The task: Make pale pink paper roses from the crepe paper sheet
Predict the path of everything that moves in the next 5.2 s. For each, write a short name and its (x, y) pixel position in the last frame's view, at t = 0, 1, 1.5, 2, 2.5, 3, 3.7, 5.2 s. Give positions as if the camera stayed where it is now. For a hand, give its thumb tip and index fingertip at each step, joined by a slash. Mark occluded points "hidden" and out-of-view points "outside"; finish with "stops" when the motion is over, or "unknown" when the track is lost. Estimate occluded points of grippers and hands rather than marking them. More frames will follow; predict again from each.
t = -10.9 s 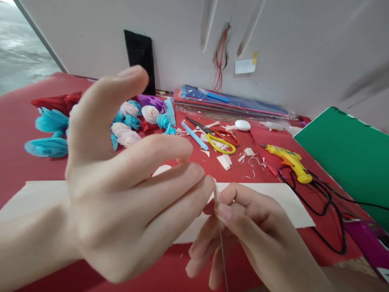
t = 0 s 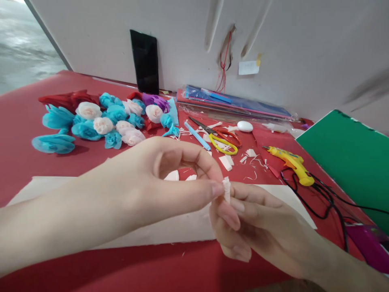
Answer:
wire stem with pale pink paper bud: (227, 191) (225, 193) (225, 193) (233, 185) (234, 194) (232, 198) (233, 202) (226, 204)
right hand: (222, 199)/(237, 230) (223, 200)/(237, 232) (221, 195)/(232, 230) (228, 192)/(221, 225) (229, 208)/(218, 220) (224, 209)/(223, 224) (221, 211)/(226, 217) (232, 212)/(217, 210)

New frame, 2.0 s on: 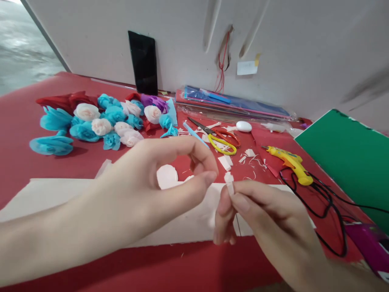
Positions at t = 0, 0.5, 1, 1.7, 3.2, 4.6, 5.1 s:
wire stem with pale pink paper bud: (230, 185) (230, 194) (228, 198) (230, 202) (223, 204) (214, 195) (237, 155)
left hand: (206, 164)/(209, 182) (216, 179)/(211, 183) (213, 182)/(207, 188) (215, 191)/(210, 193) (213, 207)/(227, 206) (206, 185)/(208, 197) unknown
right hand: (225, 193)/(218, 226) (225, 208)/(215, 221) (221, 210)/(219, 225) (218, 212)/(222, 217) (228, 213)/(214, 210) (235, 205)/(216, 210) (239, 162)/(233, 180)

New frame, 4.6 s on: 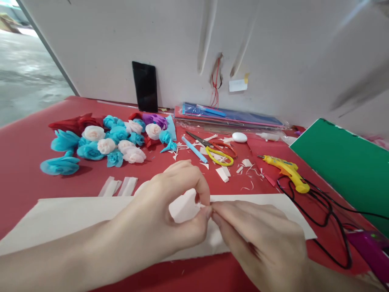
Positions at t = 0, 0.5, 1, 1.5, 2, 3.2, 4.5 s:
wire stem with pale pink paper bud: (207, 208) (226, 170) (222, 177) (218, 179) (220, 180) (219, 179) (248, 212)
pale pink crepe paper petal: hidden (193, 192) (193, 192) (193, 192) (194, 191) (190, 187) (225, 188)
right hand: (224, 216)/(209, 222) (228, 177)/(224, 193) (216, 175)/(210, 184) (214, 180)/(208, 186) (215, 179)/(211, 190) (215, 177)/(212, 190) (256, 210)/(243, 211)

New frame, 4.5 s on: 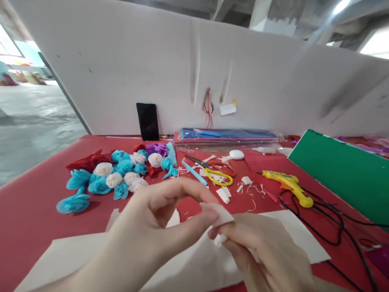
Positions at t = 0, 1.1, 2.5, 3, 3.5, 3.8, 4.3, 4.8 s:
wire stem with pale pink paper bud: (220, 240) (215, 219) (216, 215) (214, 216) (214, 216) (221, 223) (220, 233) (218, 236)
pale pink crepe paper petal: (218, 214) (213, 213) (208, 204) (209, 205) (210, 204) (216, 203) (214, 215) (215, 215)
left hand: (208, 204)/(204, 212) (218, 223)/(222, 223) (211, 208)/(212, 215) (218, 208)/(217, 221) (215, 210)/(212, 225) (207, 206)/(214, 205) (223, 219)/(225, 231) (218, 217)/(218, 223)
right hand: (226, 238)/(216, 239) (222, 223)/(217, 229) (216, 222)/(213, 220) (214, 217)/(209, 225) (214, 217)/(208, 227) (218, 218)/(219, 233) (214, 234)/(225, 245) (205, 238)/(222, 250)

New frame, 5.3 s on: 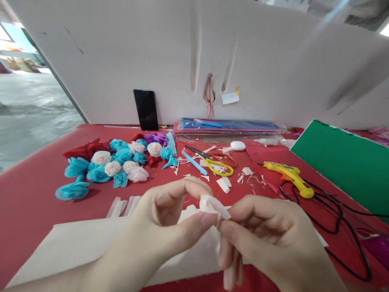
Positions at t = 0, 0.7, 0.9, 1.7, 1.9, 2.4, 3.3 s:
wire stem with pale pink paper bud: (218, 222) (216, 228) (214, 226) (220, 225) (224, 227) (219, 222) (215, 229)
pale pink crepe paper petal: (214, 207) (213, 215) (211, 213) (216, 213) (218, 217) (213, 211) (212, 220)
left hand: (219, 207)/(214, 215) (216, 213)/(217, 215) (208, 210)/(215, 206) (216, 201)/(210, 191) (221, 216)/(213, 210) (209, 200)/(205, 188) (222, 224)/(223, 213)
right hand: (206, 234)/(220, 241) (221, 226)/(223, 242) (220, 221)/(216, 234) (223, 218)/(222, 225) (224, 222)/(221, 230) (230, 227)/(220, 224) (216, 226)/(217, 249)

